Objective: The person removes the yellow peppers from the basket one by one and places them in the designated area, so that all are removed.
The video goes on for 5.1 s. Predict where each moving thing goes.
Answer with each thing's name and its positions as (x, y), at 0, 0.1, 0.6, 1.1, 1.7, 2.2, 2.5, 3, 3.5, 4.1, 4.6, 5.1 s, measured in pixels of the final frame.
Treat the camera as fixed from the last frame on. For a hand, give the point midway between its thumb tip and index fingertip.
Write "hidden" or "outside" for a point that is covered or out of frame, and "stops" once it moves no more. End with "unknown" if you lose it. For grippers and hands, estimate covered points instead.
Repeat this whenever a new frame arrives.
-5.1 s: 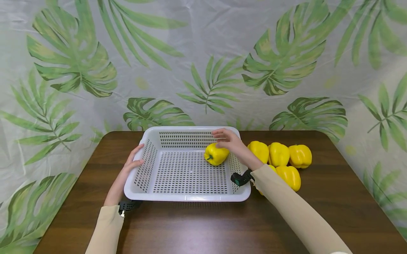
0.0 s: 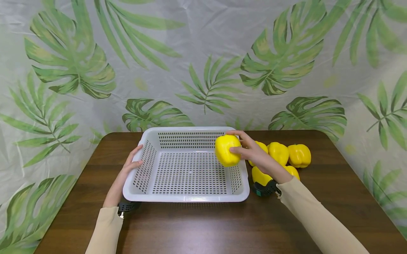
yellow bell pepper: (228, 150) (230, 150) (243, 152) (257, 154) (278, 158) (294, 161) (298, 162) (305, 164) (312, 169) (313, 175) (310, 179) (311, 180)
right hand: (231, 140) (233, 141) (247, 142) (261, 143) (282, 147) (300, 152) (305, 152) (312, 154) (319, 159) (318, 164) (314, 167) (313, 167)

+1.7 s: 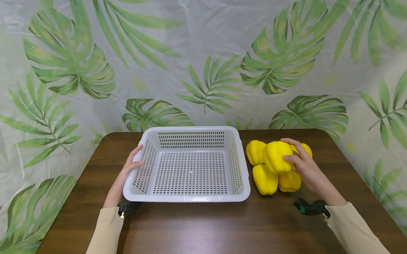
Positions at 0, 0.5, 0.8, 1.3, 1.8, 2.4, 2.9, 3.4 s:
yellow bell pepper: (279, 157) (295, 161) (299, 161) (306, 163) (314, 169) (314, 175) (312, 179) (312, 179)
right hand: (283, 147) (301, 151) (306, 152) (313, 153) (320, 158) (320, 163) (315, 167) (314, 166)

